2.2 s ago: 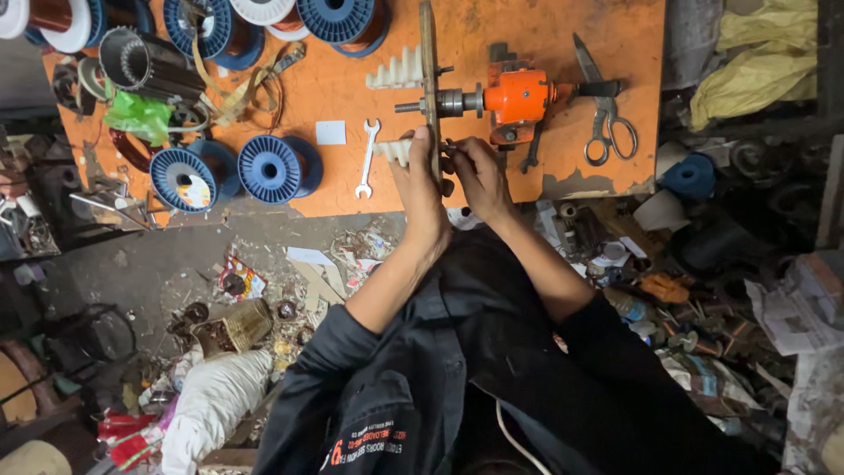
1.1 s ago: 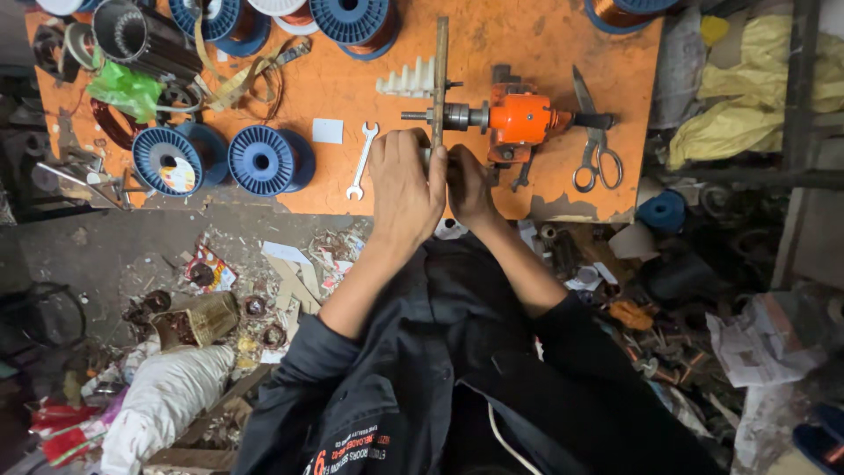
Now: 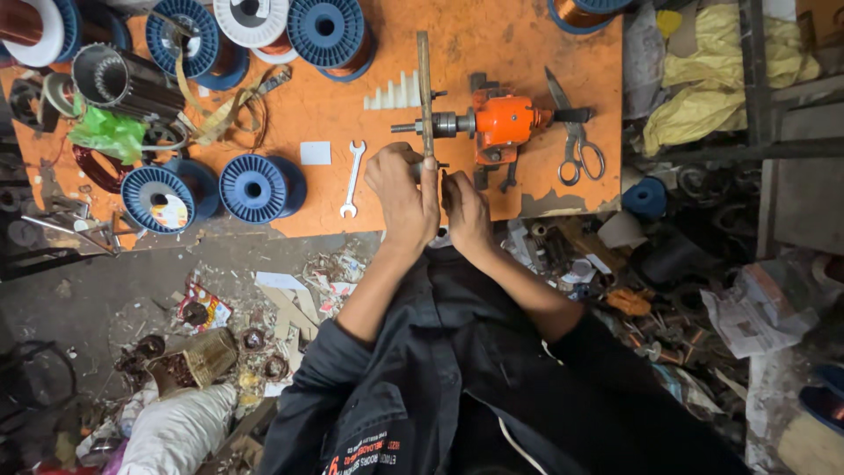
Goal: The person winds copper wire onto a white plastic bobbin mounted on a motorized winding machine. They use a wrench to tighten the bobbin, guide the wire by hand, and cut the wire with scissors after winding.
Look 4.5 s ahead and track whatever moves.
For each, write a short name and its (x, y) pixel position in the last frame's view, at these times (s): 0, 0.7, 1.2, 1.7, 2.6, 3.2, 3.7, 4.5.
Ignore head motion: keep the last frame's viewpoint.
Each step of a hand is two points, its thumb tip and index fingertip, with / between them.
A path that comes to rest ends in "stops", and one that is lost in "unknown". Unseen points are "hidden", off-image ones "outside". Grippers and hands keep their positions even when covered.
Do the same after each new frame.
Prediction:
white stepped bobbin former on wooden bar: (414, 116) (417, 116) (417, 120) (419, 121) (424, 115) (448, 101) (432, 89) (429, 89)
left hand: (433, 161)/(417, 156) (456, 172)/(419, 154) (461, 175)/(426, 145) (458, 173)/(426, 146) (456, 168)/(427, 137) (450, 169)/(432, 111) (435, 178)/(402, 137) (441, 180)/(427, 163)
right hand: (450, 182)/(448, 191) (425, 178)/(439, 167) (427, 190)/(442, 174) (429, 187)/(441, 176) (452, 172)/(441, 169) (457, 170)/(452, 166) (457, 153)/(453, 132) (444, 168)/(434, 152)

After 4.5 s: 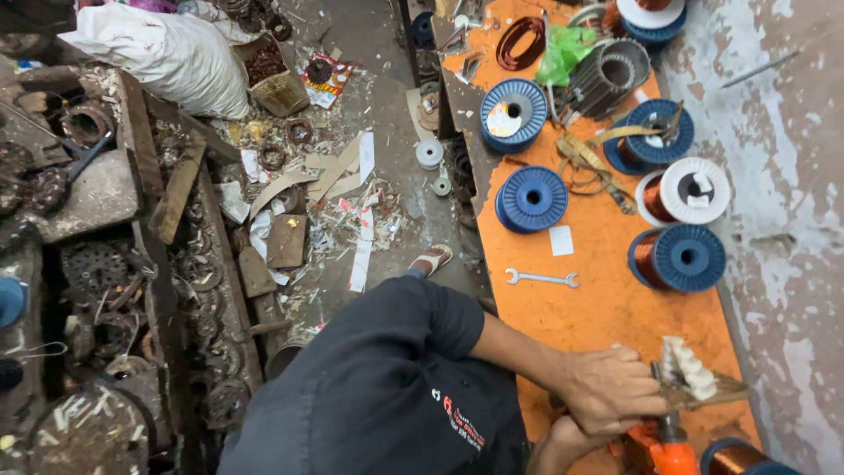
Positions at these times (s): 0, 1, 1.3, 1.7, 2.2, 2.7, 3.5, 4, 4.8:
white stepped bobbin former on wooden bar: (683, 383) (699, 350) (713, 381) (729, 383) (725, 380) (708, 387) (693, 397) stops
yellow measuring tape: (587, 158) (587, 158) (587, 158) (587, 158) (587, 158) (587, 158) (627, 137) (669, 298) outside
left hand: (634, 430)/(651, 417) (689, 398)/(704, 374) (685, 409)/(698, 386) (681, 410)/(692, 385) (666, 415)/(678, 397) (669, 434)/(702, 404) (663, 127)/(658, 110) (714, 299)/(768, 274) (567, 446)/(605, 458)
right hand: (621, 412)/(627, 394) (616, 378)/(617, 370) (628, 392)/(629, 386) (642, 396)/(632, 394) (634, 398)/(625, 395) (592, 366)/(589, 354) (556, 359)/(557, 347) (611, 305)/(620, 298) outside

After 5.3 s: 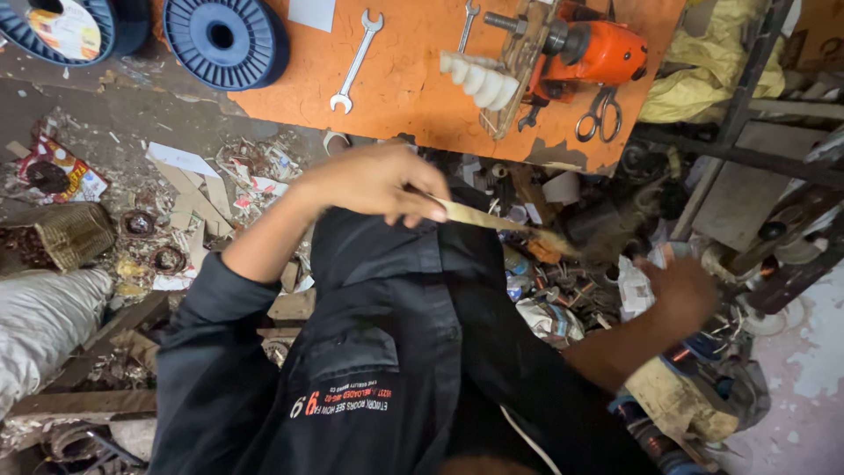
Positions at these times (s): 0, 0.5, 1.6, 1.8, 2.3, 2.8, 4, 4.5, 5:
white stepped bobbin former on wooden bar: (508, 53) (508, 53) (508, 53) (508, 53) (508, 53) (508, 53) (431, 12) (439, 13) (440, 7)
yellow measuring tape: (481, 218) (466, 186) (466, 33) (452, 46) (440, 64) (415, 83) outside outside outside
left hand: (442, 219)/(443, 216) (426, 186)/(429, 158) (434, 107)/(424, 108) (429, 55)/(435, 56) (437, 26)/outside (420, 41)/outside outside (397, 41)/(386, 2) outside
right hand: (656, 224)/(689, 224) (508, 214)/(491, 209) (489, 121)/(473, 115) (477, 132)/(463, 125) (438, 136)/(431, 131) (434, 149)/(439, 136) (499, 23)/outside (577, 66)/(584, 26) (557, 89)/(574, 53)

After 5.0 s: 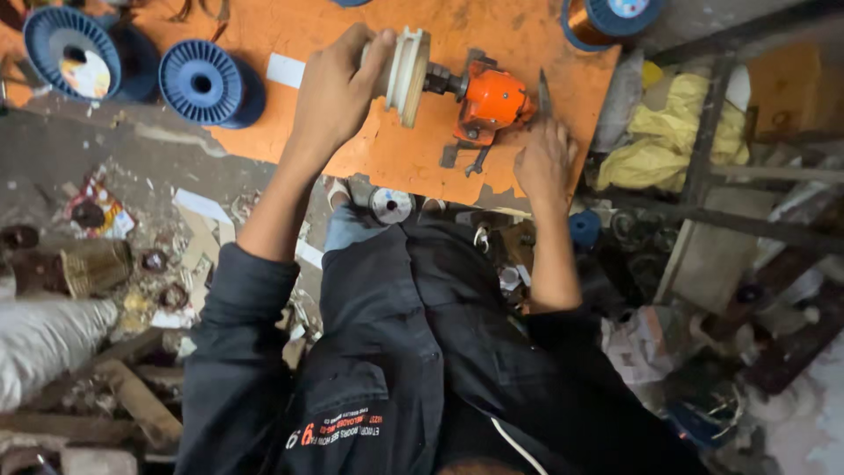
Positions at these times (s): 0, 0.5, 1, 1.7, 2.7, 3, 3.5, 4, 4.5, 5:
white stepped bobbin former on wooden bar: (401, 74) (417, 83) (464, 112) stops
thin copper wire: hidden hidden (471, 218) (490, 282) (434, 59) hidden hidden hidden (441, 107) (443, 112)
left hand: (385, 43)/(374, 63) (394, 28)/(392, 55) (452, 246)/(461, 212) (429, 282)/(444, 275) (409, 78)/(419, 46) (432, 108)/(443, 86) (469, 141)/(473, 127) (433, 131)/(441, 125) (420, 96)/(423, 94) (422, 122)/(423, 116)
right hand: (523, 153)/(538, 123) (501, 164)/(527, 142) (496, 216)/(490, 218) (556, 276)/(546, 263) (457, 85)/(458, 70) (496, 114)/(494, 107) (503, 83)/(498, 82) (479, 95)/(477, 91) (465, 107)/(464, 94) (467, 107)/(467, 94)

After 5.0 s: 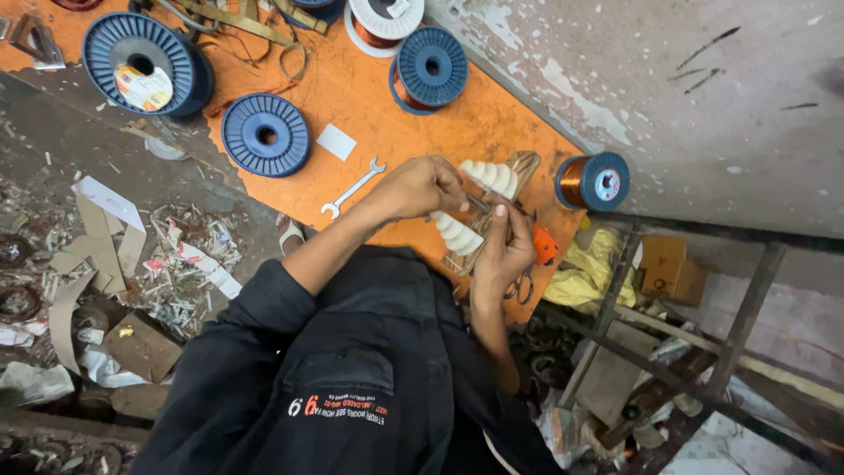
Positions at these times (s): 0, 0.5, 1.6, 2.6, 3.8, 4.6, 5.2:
white stepped bobbin former on wooden bar: (481, 208) (481, 208) (481, 208) (507, 203) (521, 188) stops
orange winding machine with crank: (542, 245) (542, 245) (542, 245) (542, 245) (556, 238) (566, 229) (569, 234)
thin copper wire: (480, 203) (477, 203) hidden (493, 195) (473, 249) (494, 201) (499, 205)
left hand: (461, 205)/(461, 201) (459, 205)/(457, 199) (469, 203)/(462, 201) (503, 184)/(516, 192) (455, 262)/(458, 263) (443, 252)/(445, 251) (450, 251)/(452, 249)
right hand: (502, 206)/(501, 196) (501, 206)/(499, 196) (502, 211)/(496, 202) (455, 237)/(460, 219) (535, 296)/(551, 294) (573, 233)/(582, 230) (602, 236)/(599, 229)

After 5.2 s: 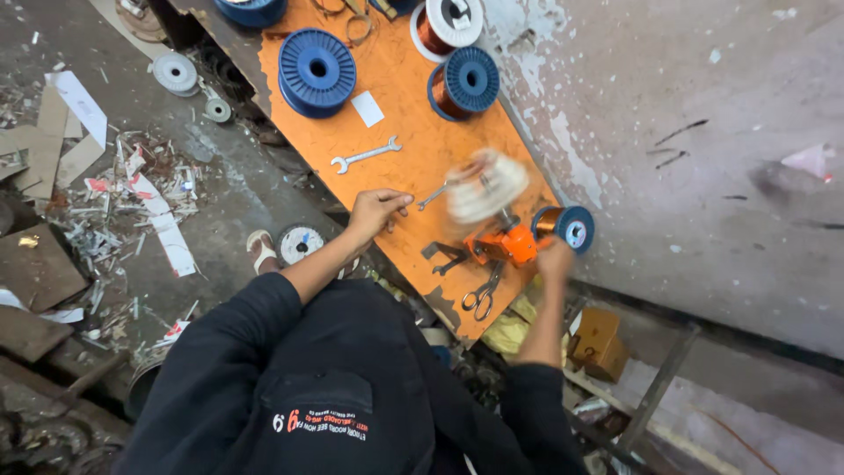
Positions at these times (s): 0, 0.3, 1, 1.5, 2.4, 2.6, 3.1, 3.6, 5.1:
white stepped bobbin former on wooden bar: (485, 187) (480, 186) (485, 182) (481, 183) (487, 181) (482, 185) (480, 193) (490, 191) (455, 178)
orange winding machine with crank: (509, 245) (500, 244) (500, 246) (500, 243) (501, 243) (499, 244) (504, 246) (506, 245) (471, 243)
thin copper wire: (467, 173) (464, 169) (468, 165) (463, 169) (471, 166) (465, 168) (462, 174) (472, 171) (435, 155)
left hand: (409, 201)/(411, 203) (409, 199)/(410, 202) (417, 195)/(419, 199) (415, 195)/(418, 199) (417, 193)/(420, 196) (418, 191)/(421, 195) (429, 193)/(431, 195) (429, 195)/(432, 199) (395, 197)/(395, 201)
right hand: (539, 244)/(538, 239) (482, 311)/(488, 305) (523, 299)/(529, 297) (478, 305)/(485, 303) (538, 241)/(546, 239) (474, 271)/(478, 275) (537, 255)/(542, 240) (478, 271)/(486, 268) (471, 274)/(478, 275)

